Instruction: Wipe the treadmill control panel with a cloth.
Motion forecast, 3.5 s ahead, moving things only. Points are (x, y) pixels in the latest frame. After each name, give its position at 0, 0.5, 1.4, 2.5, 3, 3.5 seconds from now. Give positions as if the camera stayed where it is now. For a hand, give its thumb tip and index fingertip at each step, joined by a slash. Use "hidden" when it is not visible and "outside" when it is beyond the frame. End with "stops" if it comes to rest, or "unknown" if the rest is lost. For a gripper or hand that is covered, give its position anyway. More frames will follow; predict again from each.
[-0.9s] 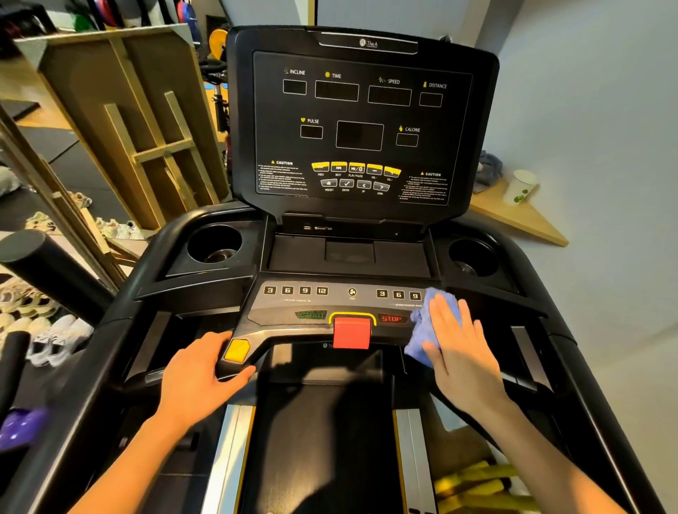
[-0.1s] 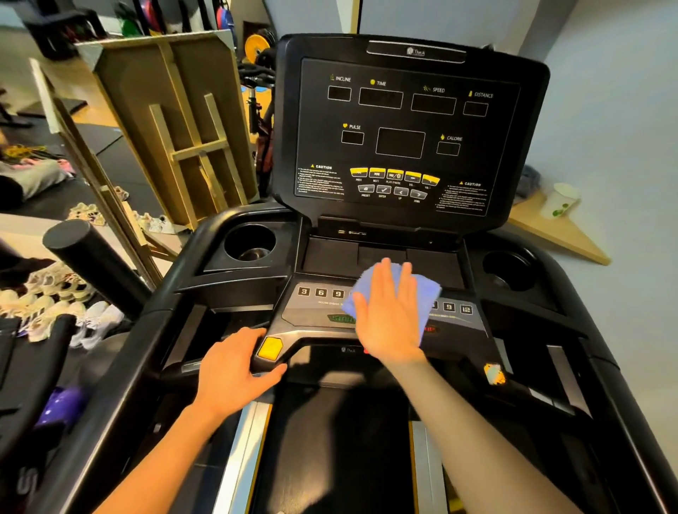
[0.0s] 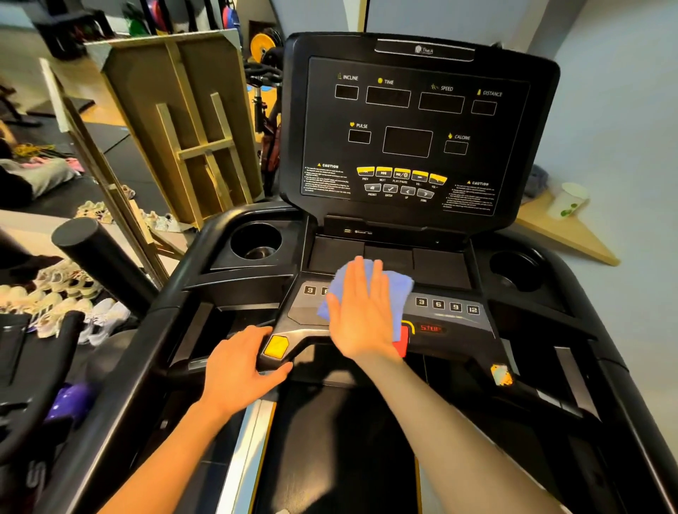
blue cleaning cloth: (369, 297) (306, 319) (356, 341) (306, 331) (389, 319) (471, 335)
left hand: (291, 365)/(275, 337) (285, 358)/(269, 356) (291, 366)/(274, 337) stops
right hand: (331, 293)/(355, 261) (269, 337)/(278, 297) (352, 353)/(331, 349) (314, 345)/(294, 329) (411, 355)/(389, 314) (489, 368)/(468, 326)

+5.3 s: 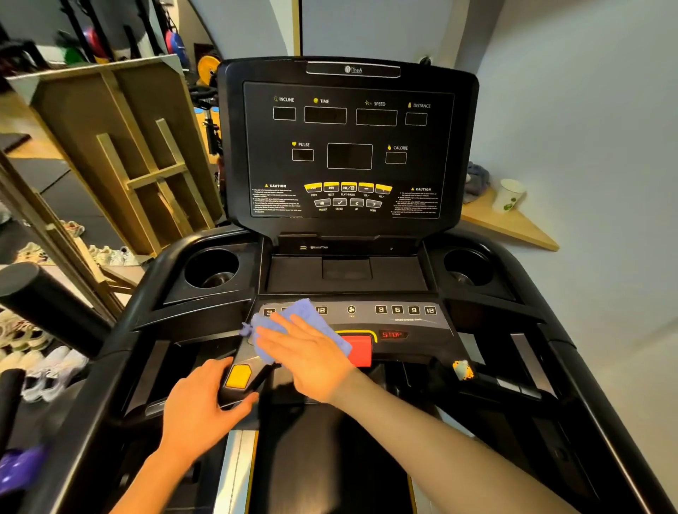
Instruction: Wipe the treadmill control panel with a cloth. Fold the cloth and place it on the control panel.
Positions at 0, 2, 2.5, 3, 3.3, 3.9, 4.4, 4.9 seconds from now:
blue cleaning cloth: (299, 330) (360, 313) (341, 320) (346, 320) (347, 309) (350, 273) stops
left hand: (256, 396)/(239, 366) (255, 399)/(237, 364) (287, 306)/(284, 290) (329, 289)/(326, 291) (325, 282)/(313, 286) (324, 249)/(316, 244) (327, 251)/(309, 250) (333, 284)/(330, 275)
right hand: (302, 353)/(270, 327) (323, 324)/(318, 293) (369, 280)/(365, 267) (366, 298)/(366, 295) (373, 285)/(371, 286) (376, 251)/(378, 246) (375, 247)/(378, 249) (374, 285)/(378, 276)

